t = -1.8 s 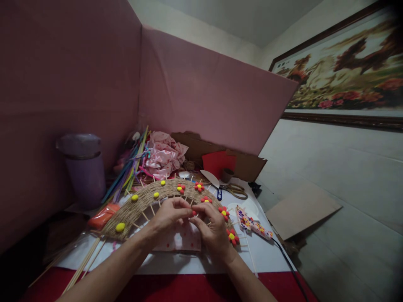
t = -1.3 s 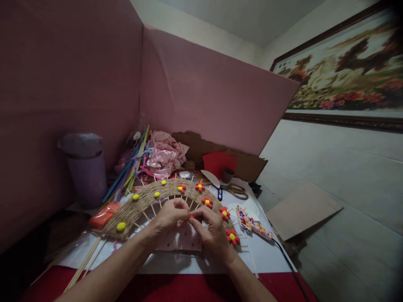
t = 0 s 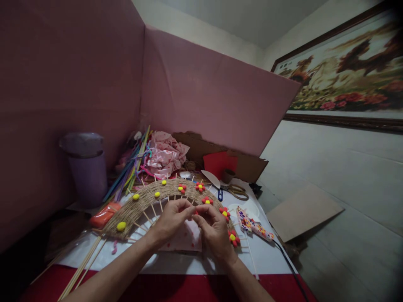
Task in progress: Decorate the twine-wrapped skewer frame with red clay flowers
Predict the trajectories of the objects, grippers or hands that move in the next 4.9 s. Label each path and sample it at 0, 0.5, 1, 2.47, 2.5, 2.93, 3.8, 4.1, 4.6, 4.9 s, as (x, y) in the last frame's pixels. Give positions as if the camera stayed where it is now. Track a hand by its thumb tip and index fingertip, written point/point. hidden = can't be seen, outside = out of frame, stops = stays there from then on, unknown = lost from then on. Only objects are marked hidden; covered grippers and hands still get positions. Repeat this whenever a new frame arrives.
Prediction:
small red clay petal: (195, 212) (195, 212) (196, 212) (201, 207) (201, 207) (198, 209) (192, 206) (190, 204) (192, 204) hidden
left hand: (197, 207)/(194, 216) (200, 212)/(194, 219) (198, 203)/(192, 218) (190, 209)/(194, 207) (190, 208)/(194, 207) (197, 205)/(198, 211) (194, 205)/(193, 210) (192, 203)/(194, 204) (193, 203)/(194, 209) (195, 202)/(193, 210)
right hand: (195, 215)/(194, 212) (195, 217)/(195, 220) (198, 214)/(196, 215) (203, 207)/(201, 205) (203, 207)/(201, 205) (199, 210)/(200, 211) (204, 208)/(201, 213) (201, 212)/(198, 214) (193, 219)/(190, 218) (196, 217)/(193, 217)

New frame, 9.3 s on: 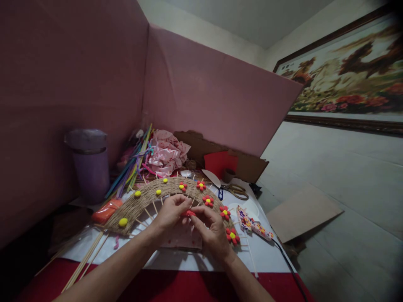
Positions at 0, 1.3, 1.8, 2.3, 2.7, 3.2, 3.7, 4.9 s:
small red clay petal: hidden (196, 209) (197, 207) (197, 205) (192, 206) (193, 204) (195, 201) (191, 202)
red clay lump: (190, 214) hidden hidden hidden (183, 216) (188, 214) (180, 217) hidden
left hand: (196, 199)/(191, 207) (200, 206)/(198, 211) (199, 204)/(196, 211) (199, 206)/(196, 203) (196, 204)/(193, 208) (194, 197)/(201, 203) (194, 202)/(196, 201) (196, 203)/(193, 200)
right hand: (192, 217)/(188, 215) (198, 209)/(197, 210) (200, 209)/(200, 208) (205, 206)/(199, 212) (201, 207)/(200, 209) (192, 219)/(188, 213) (202, 211)/(197, 210) (203, 212)/(197, 211)

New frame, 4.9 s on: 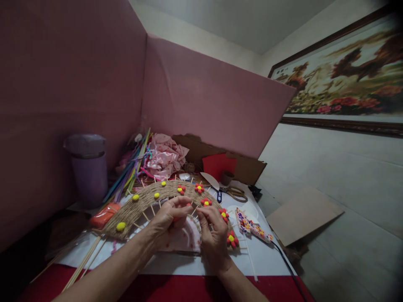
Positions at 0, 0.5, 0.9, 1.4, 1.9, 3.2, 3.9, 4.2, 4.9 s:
small red clay petal: (189, 205) (188, 201) (185, 199) (183, 196) (174, 184) hidden hidden (177, 188) (177, 188)
left hand: (193, 206)/(191, 202) (192, 201)/(189, 205) (192, 202)/(189, 205) (188, 197)/(188, 205) (180, 184)/(179, 188) (175, 188)/(174, 190) (177, 188)/(176, 190) (177, 189)/(178, 190) (172, 190)/(180, 187)
right hand: (201, 214)/(195, 214) (201, 215)/(195, 215) (201, 215)/(195, 215) (202, 213)/(197, 213) (202, 186)/(198, 192) (189, 193)/(186, 194) stops

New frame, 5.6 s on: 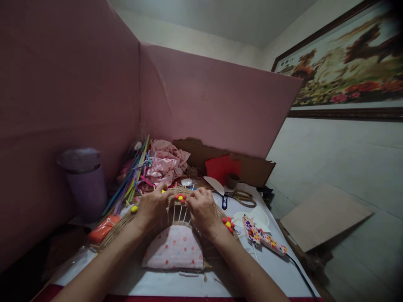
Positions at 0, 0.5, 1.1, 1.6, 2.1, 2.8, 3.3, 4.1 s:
left hand: (170, 197)/(173, 195) (177, 198)/(176, 200) (175, 201)/(178, 202) (172, 202)/(181, 201) (172, 202)/(181, 200) (171, 201)/(175, 200) (171, 202)/(176, 200) (170, 202)/(181, 192)

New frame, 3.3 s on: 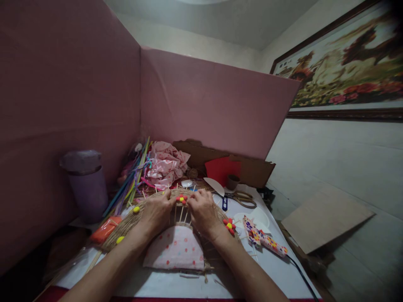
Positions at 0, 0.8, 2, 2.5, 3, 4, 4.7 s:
left hand: (171, 203)/(177, 201) (171, 203)/(181, 193) (188, 195)/(195, 203) (195, 224)/(191, 227) (193, 229)/(189, 226) (193, 230)/(188, 229) (194, 235)/(186, 231)
right hand: (190, 204)/(188, 206) (189, 205)/(187, 205) (186, 227)/(183, 226) (192, 236)/(188, 231) (195, 235)/(191, 234) (194, 235)/(190, 237) (191, 239)/(189, 240)

